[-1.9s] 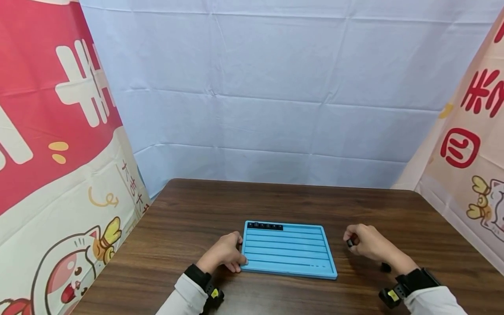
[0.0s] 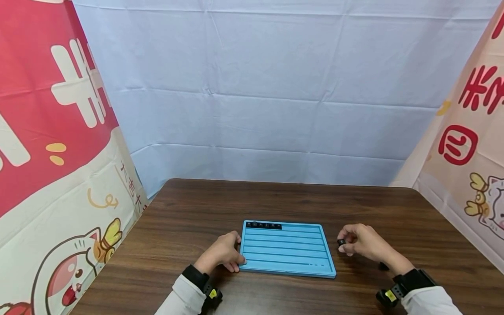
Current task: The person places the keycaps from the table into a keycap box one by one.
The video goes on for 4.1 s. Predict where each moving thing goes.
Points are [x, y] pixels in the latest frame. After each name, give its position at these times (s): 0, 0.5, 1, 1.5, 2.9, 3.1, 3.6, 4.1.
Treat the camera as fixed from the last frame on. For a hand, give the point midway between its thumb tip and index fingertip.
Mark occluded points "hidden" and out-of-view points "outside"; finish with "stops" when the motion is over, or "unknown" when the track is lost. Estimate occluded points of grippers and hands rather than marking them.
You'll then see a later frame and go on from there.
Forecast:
small black keycap: [341, 242] [341, 238] [340, 238] [331, 238] [307, 229] [304, 229] [299, 226] [296, 224]
right hand: [344, 245] [345, 241] [345, 242] [336, 240] [313, 231] [311, 230] [306, 228] [302, 226]

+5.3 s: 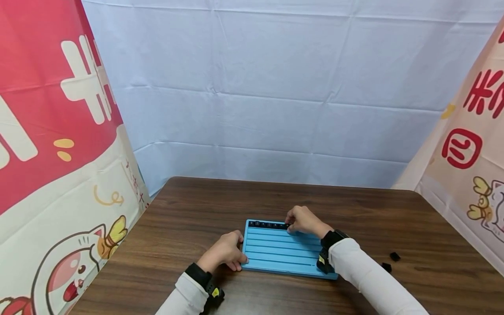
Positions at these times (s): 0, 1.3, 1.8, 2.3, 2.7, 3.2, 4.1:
right hand: [292, 227] [292, 227] [293, 228] [293, 227] [294, 228] [298, 229] [322, 232]

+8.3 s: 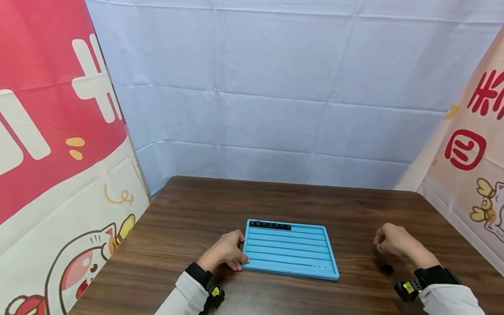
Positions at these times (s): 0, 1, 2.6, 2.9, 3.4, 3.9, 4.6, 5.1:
small black keycap: hidden [363, 238] [356, 231] [354, 229] [350, 230] [342, 230] [324, 229] [315, 226]
right hand: [384, 245] [367, 240] [357, 230] [356, 229] [354, 230] [345, 231] [328, 229] [319, 228]

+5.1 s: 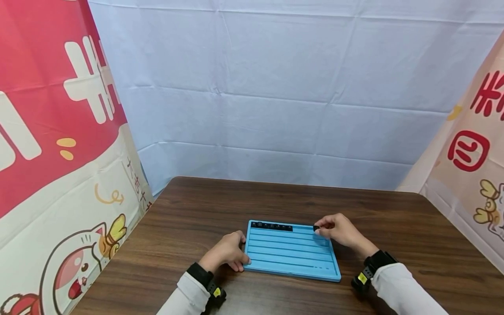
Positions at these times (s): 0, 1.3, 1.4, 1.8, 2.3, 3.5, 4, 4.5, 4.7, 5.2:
small black keycap: [317, 227] [303, 228] [303, 228] [302, 227] [299, 226] [295, 228] stops
right hand: [321, 229] [308, 229] [308, 229] [307, 228] [304, 227] [302, 228] [302, 228] [301, 224] [301, 224] [311, 230]

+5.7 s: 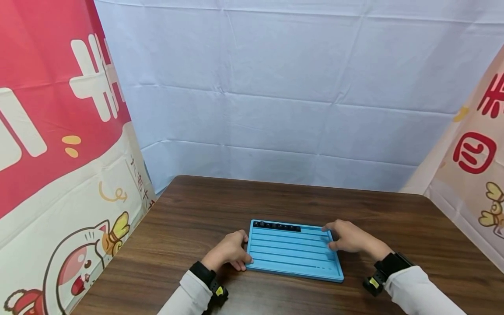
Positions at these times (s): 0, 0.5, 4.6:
right hand: [329, 239] [339, 249] [396, 257]

